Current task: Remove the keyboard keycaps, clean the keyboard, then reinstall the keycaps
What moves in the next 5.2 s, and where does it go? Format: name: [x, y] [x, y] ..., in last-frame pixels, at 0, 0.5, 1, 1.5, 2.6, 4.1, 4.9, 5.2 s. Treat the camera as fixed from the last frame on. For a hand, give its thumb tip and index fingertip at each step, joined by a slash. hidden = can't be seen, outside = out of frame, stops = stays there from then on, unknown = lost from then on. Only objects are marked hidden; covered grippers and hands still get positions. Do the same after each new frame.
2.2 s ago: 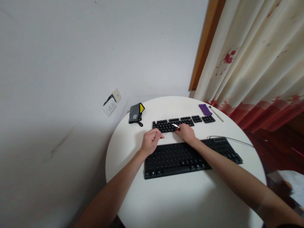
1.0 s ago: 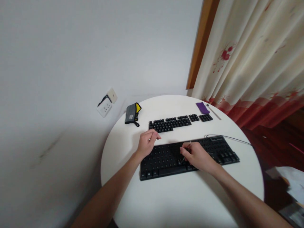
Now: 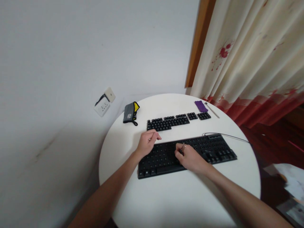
wire keycap puller: [182, 150] [182, 148] [185, 145] [184, 143] [186, 145] [179, 126] [174, 123] [174, 123]
small black keycap: hidden hidden [181, 159] [175, 145] [170, 145] [176, 131] [173, 128] [173, 128]
left hand: [158, 133]/[161, 140] [159, 134]/[162, 141] [159, 134]/[162, 141] [172, 150]/[174, 141] [170, 148]/[172, 144] [159, 135]/[163, 139] stops
right hand: [177, 152]/[178, 156] [174, 148]/[176, 155] [176, 143]/[178, 153] [178, 140]/[178, 145] [180, 140]/[176, 146] [178, 132]/[179, 131] [175, 129]/[176, 130] [175, 129]/[176, 129]

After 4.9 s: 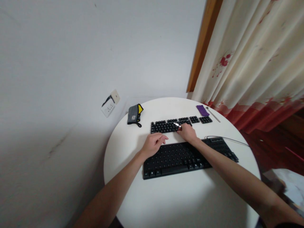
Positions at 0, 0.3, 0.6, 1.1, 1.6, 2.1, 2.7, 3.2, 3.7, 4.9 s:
wire keycap puller: [178, 125] [177, 125] [177, 126] [200, 132] [196, 151] [192, 156] [198, 150] [186, 142] [187, 144] [188, 145]
small black keycap: [186, 162] [186, 162] [186, 162] [186, 162] [186, 162] [186, 159] [186, 154] [175, 143] [178, 146] [178, 147]
left hand: [165, 137]/[168, 142] [166, 137]/[168, 142] [166, 137]/[168, 143] [167, 138]/[169, 143] [167, 138]/[169, 144] [168, 138]/[170, 144] [171, 141]/[172, 143] [175, 147]/[176, 141] [176, 147]/[178, 146] [177, 148]/[178, 147]
right hand: [178, 132]/[179, 132] [178, 132]/[179, 132] [178, 132]/[179, 132] [199, 127]/[192, 132] [190, 146]/[190, 154] [186, 154]/[187, 161] [191, 144]/[191, 152] [180, 137]/[179, 142] [182, 141]/[181, 147] [182, 143]/[182, 149]

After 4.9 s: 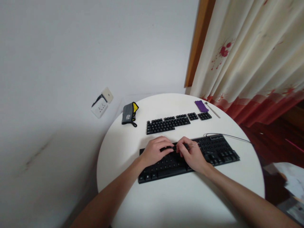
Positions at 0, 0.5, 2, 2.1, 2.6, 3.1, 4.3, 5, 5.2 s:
wire keycap puller: [185, 146] [185, 146] [180, 149] [181, 150] [185, 131] [181, 126] [189, 119] [200, 153] [198, 154]
small black keycap: [174, 148] [174, 147] [172, 146] [172, 146] [180, 131] [177, 128] stops
left hand: [173, 149]/[175, 147] [173, 148]/[175, 147] [172, 148]/[172, 144] [172, 149]/[171, 145] [161, 138]/[166, 139] [162, 138]/[166, 143] [163, 138]/[166, 143] [165, 139]/[168, 144] [165, 139]/[168, 144]
right hand: [179, 144]/[179, 151] [178, 144]/[178, 150] [176, 149]/[171, 146] [175, 151]/[171, 147] [181, 133]/[181, 132] [180, 131]/[182, 131] [185, 119]/[183, 123] [194, 148]/[193, 156] [193, 149]/[193, 158]

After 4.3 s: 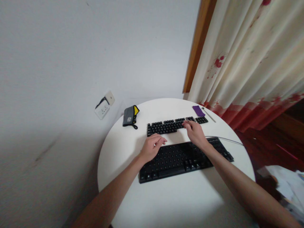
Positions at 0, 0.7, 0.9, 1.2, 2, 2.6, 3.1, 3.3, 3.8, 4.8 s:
wire keycap puller: [188, 122] [198, 154] [196, 155] [191, 158] [197, 151] [192, 156] [192, 154] [192, 154] [196, 154] [188, 131]
small black keycap: [187, 163] [187, 163] [187, 163] [186, 160] [185, 154] [180, 155] [179, 155] [179, 154] [175, 152] [184, 133]
left hand: [164, 139]/[167, 144] [166, 140]/[169, 145] [166, 140]/[169, 146] [168, 142]/[170, 147] [174, 151]/[175, 148] [177, 156]/[179, 156] [177, 156]/[179, 155] [177, 156]/[180, 155] [175, 154]/[179, 152] [168, 144]/[171, 145]
right hand: [185, 122]/[182, 126] [192, 149]/[192, 157] [191, 149]/[192, 159] [186, 155]/[186, 161] [191, 146]/[191, 154] [185, 152]/[182, 153] [186, 151]/[181, 151] [186, 150]/[181, 153] [191, 151]/[188, 159] [185, 134]/[185, 134]

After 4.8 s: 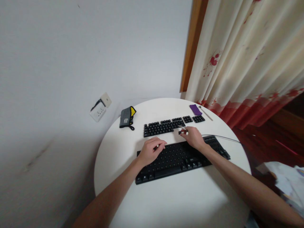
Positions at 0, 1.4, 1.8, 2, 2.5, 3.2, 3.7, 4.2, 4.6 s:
wire keycap puller: [184, 130] [178, 125] [199, 132] [198, 150] [194, 154] [189, 157] [196, 148] [179, 142] [181, 144]
small black keycap: [188, 161] [188, 161] [188, 161] [188, 161] hidden hidden [187, 157] [169, 146] [171, 147]
left hand: [164, 144]/[167, 145] [164, 146]/[167, 148] [164, 145]/[167, 147] [165, 145]/[167, 147] [166, 146]/[168, 148] [166, 146]/[168, 148] [166, 146]/[169, 148] [169, 150]/[169, 144] [169, 149]/[172, 144]
right hand: [182, 134]/[182, 134] [177, 130]/[178, 130] [196, 127]/[190, 132] [194, 144]/[193, 152] [187, 152]/[188, 159] [185, 155]/[185, 160] [190, 143]/[191, 152] [172, 139]/[172, 145] [174, 140]/[171, 145]

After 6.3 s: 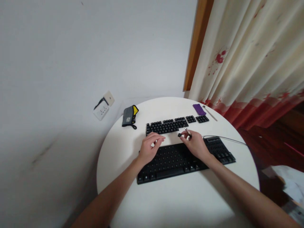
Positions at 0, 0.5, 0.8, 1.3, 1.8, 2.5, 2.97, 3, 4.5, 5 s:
wire keycap puller: [188, 133] [186, 124] [185, 125] [184, 124] [188, 123] [200, 159] [200, 162] [200, 163] [191, 127] [190, 125]
small black keycap: [180, 135] [183, 132] [182, 130] [180, 129] stops
long black shift keycap: [197, 160] [197, 160] [197, 160] [197, 160] [197, 160] [200, 161] [201, 161] [201, 161] [187, 129] [185, 127]
left hand: [162, 139]/[165, 140] [162, 140]/[165, 142] [163, 140]/[165, 142] [162, 141]/[165, 143] [161, 140]/[164, 143] [164, 142]/[167, 144] [165, 141]/[167, 144] stops
right hand: [181, 136]/[181, 136] [185, 133]/[185, 131] [184, 132]/[185, 132] [183, 131]/[183, 130] [185, 128]/[185, 129] [196, 164]/[194, 160] [197, 160]/[193, 160] [198, 160]/[193, 160] [188, 132]/[192, 131] [187, 130]/[191, 129]

